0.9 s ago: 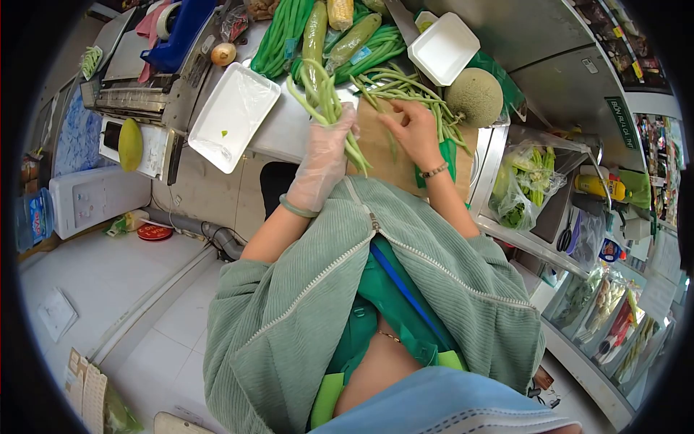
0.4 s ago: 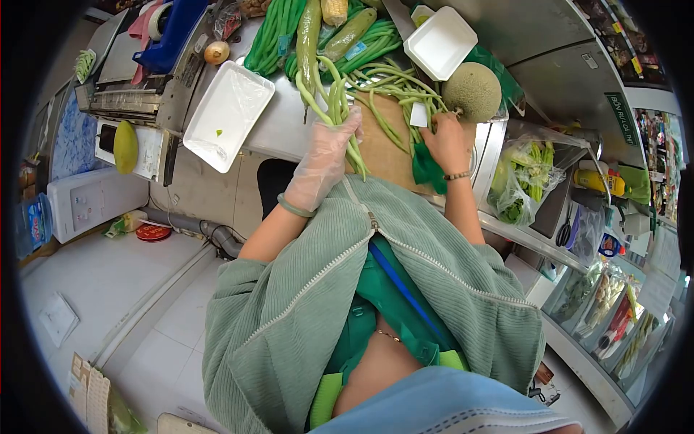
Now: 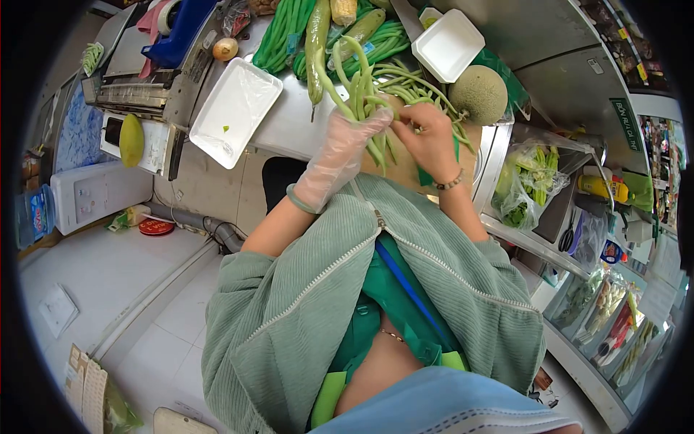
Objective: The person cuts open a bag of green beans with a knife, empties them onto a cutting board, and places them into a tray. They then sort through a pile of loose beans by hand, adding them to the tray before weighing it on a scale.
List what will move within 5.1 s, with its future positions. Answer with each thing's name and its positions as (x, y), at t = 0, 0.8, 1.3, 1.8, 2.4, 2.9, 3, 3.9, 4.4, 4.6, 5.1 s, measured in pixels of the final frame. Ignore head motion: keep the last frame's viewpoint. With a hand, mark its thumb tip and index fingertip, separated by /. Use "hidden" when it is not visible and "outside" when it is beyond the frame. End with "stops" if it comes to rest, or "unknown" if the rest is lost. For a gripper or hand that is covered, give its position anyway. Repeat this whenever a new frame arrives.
bunch of green beans: (358, 95) (322, 96) (324, 96) (326, 98) (333, 102) (336, 103) (337, 102) (339, 106) (337, 107) (348, 107) (353, 106)
single green bean: (378, 102) (369, 116) (370, 117) (367, 120) (366, 118) (365, 115) (366, 115) hidden hidden hidden hidden
single green bean: hidden hidden hidden hidden hidden hidden hidden (424, 84) (423, 85) (400, 93) (372, 97)
left hand: (385, 110)/(381, 102) (348, 94)/(344, 96) (353, 97)/(348, 97) (355, 101)/(349, 102) (363, 109)/(355, 107) (367, 114)/(358, 108) (366, 112)/(357, 107) (366, 114)/(361, 110) (365, 115)/(361, 114) (376, 122)/(373, 119) (376, 119)/(373, 115)
right hand: (394, 123)/(400, 118) (385, 136)/(383, 143) (385, 139)/(386, 146) (381, 143)/(383, 151) (373, 136)/(373, 145) (373, 135)/(374, 144) (373, 135)/(373, 143) (429, 133)/(435, 127) (431, 134)/(437, 132) (419, 127)/(427, 126) (380, 132)/(386, 127)

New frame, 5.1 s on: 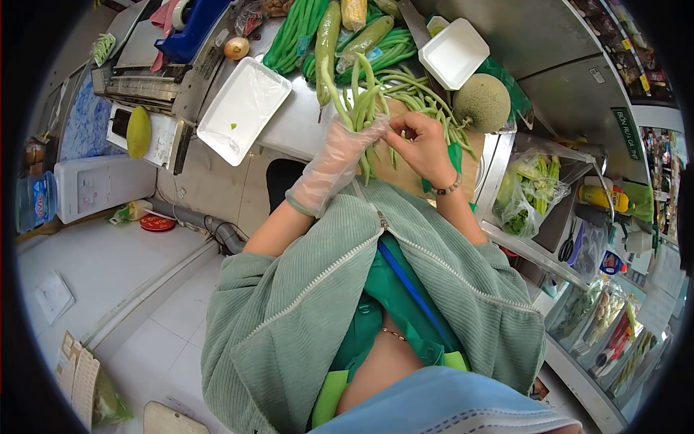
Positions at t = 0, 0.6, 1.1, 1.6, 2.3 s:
bunch of green beans: (360, 107) (338, 103) (339, 104) (339, 109) (332, 106)
single green bean: (378, 100) (375, 119) (379, 120) hidden hidden
single green bean: hidden hidden hidden (429, 94) (374, 109)
left hand: (382, 121)/(380, 117) (363, 102)/(359, 105) (364, 105)/(361, 108) (361, 108)/(360, 116) (354, 102)/(354, 98)
right hand: (385, 134)/(391, 130) (391, 139)/(388, 145) (392, 135)/(391, 141) (429, 133)/(435, 132) (394, 136)/(399, 131)

